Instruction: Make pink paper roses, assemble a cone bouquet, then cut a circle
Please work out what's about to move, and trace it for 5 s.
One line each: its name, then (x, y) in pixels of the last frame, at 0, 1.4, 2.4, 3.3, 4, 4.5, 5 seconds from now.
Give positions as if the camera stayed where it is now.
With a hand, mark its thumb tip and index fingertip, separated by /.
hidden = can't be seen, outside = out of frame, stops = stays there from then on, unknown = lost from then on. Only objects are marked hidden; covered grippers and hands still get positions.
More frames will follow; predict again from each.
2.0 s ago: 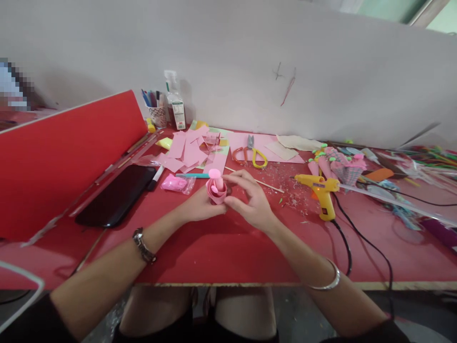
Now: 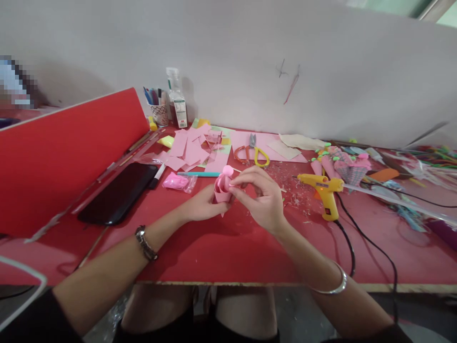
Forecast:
pink paper cone bouquet: (224, 188) (219, 199) (221, 209) (229, 190) (228, 194) (231, 202) (216, 203)
left hand: (228, 205)/(226, 204) (231, 203)/(225, 202) (230, 206)/(229, 201) (237, 205)/(223, 207) (237, 204)/(224, 212) (216, 171)/(212, 184) (222, 175)/(231, 164)
right hand: (233, 188)/(230, 188) (224, 213)/(228, 204) (215, 219)/(210, 202) (231, 188)/(221, 189) (226, 189)/(223, 180) (225, 192)/(235, 174) (233, 181)/(235, 167)

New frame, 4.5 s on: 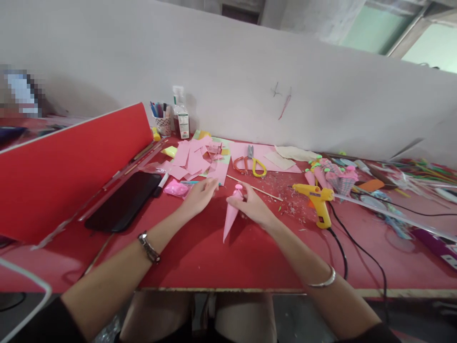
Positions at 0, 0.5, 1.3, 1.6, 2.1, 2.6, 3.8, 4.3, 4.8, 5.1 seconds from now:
pink paper cone bouquet: (232, 210) (219, 210) (219, 210) (219, 210) (219, 210) (222, 199) (229, 190) stops
left hand: (217, 180)/(214, 192) (224, 185)/(232, 174) (232, 190)/(238, 188) (212, 180)/(221, 178) (220, 189)/(206, 200) (221, 205)/(211, 203) (234, 191)/(227, 204) stops
right hand: (225, 200)/(235, 183) (233, 191)/(235, 177) (229, 196)/(231, 198) (246, 181)/(242, 181) (248, 180)/(246, 189) (239, 186)/(240, 184) (238, 193)/(235, 193) stops

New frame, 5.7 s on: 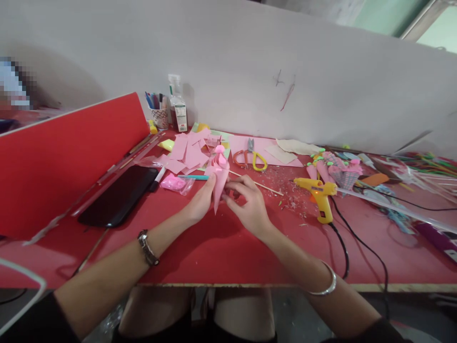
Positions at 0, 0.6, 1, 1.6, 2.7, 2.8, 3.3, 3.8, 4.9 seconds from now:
pink paper cone bouquet: (219, 175) (220, 176) (215, 173) (219, 176) (224, 178) (224, 178) (224, 178) (224, 178) (227, 181)
left hand: (216, 171)/(233, 182) (218, 174)/(231, 183) (213, 170)/(223, 182) (219, 172)/(229, 182) (226, 177)/(234, 182) (227, 177)/(236, 179) (227, 176)/(236, 180) (225, 177)/(233, 173) (231, 184)/(230, 199)
right hand: (225, 195)/(220, 191) (226, 193)/(222, 197) (238, 181)/(238, 179) (235, 183)/(237, 177) (240, 178)/(238, 184) (238, 181)/(235, 182) (236, 181)/(235, 175) (237, 181)/(237, 175) (239, 182)/(235, 183)

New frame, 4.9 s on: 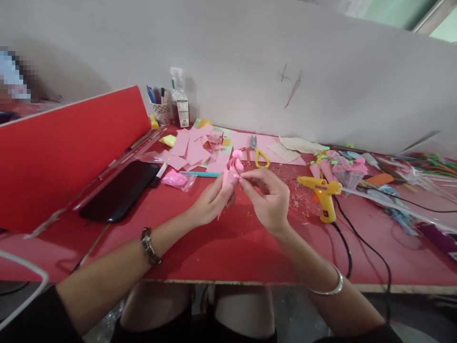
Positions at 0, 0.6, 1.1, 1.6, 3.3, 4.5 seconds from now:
pink paper cone bouquet: (231, 178) (231, 177) (231, 175) (218, 169) (220, 167) (221, 169)
left hand: (234, 181)/(232, 196) (234, 182)/(232, 195) (234, 182)/(231, 196) (214, 165)/(229, 180) (217, 164)/(223, 183) (222, 168)/(225, 184)
right hand: (243, 179)/(239, 180) (243, 180)/(240, 182) (246, 181)/(243, 177) (231, 190)/(226, 187) (228, 192)/(227, 195) (235, 183)/(236, 183)

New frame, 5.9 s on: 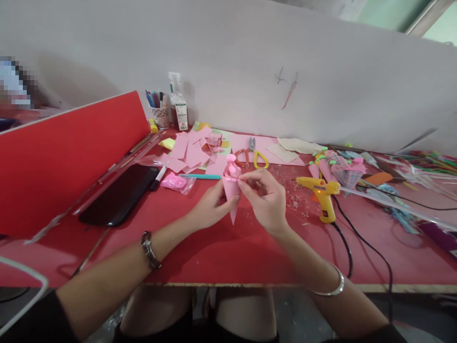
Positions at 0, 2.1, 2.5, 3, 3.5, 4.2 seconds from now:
pink paper cone bouquet: (231, 186) (219, 172) (212, 166) (215, 168) (215, 169) (208, 165)
left hand: (237, 196)/(235, 196) (224, 181)/(220, 186) (220, 175)/(218, 180) (221, 180)/(218, 186) (229, 180)/(223, 184) (221, 173)/(221, 177)
right hand: (240, 182)/(238, 182) (279, 173)/(260, 174) (224, 183)/(221, 176) (220, 192)/(219, 184) (221, 194)/(218, 192) (226, 180)/(222, 181)

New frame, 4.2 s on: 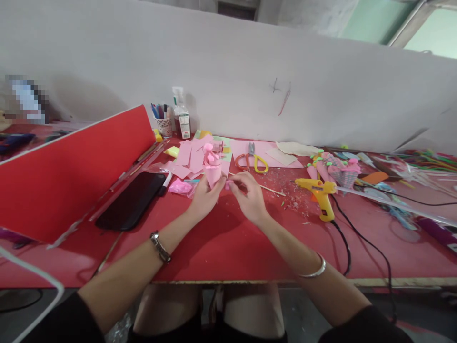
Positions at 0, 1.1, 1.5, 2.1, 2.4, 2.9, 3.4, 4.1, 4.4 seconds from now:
right hand: (229, 184)/(226, 185) (233, 183)/(228, 185) (232, 184)/(227, 184) (243, 176)/(242, 175) (230, 184)/(225, 180) (250, 172)/(249, 173) (238, 177)/(243, 180) (240, 177)/(236, 172) (239, 177)/(241, 179)

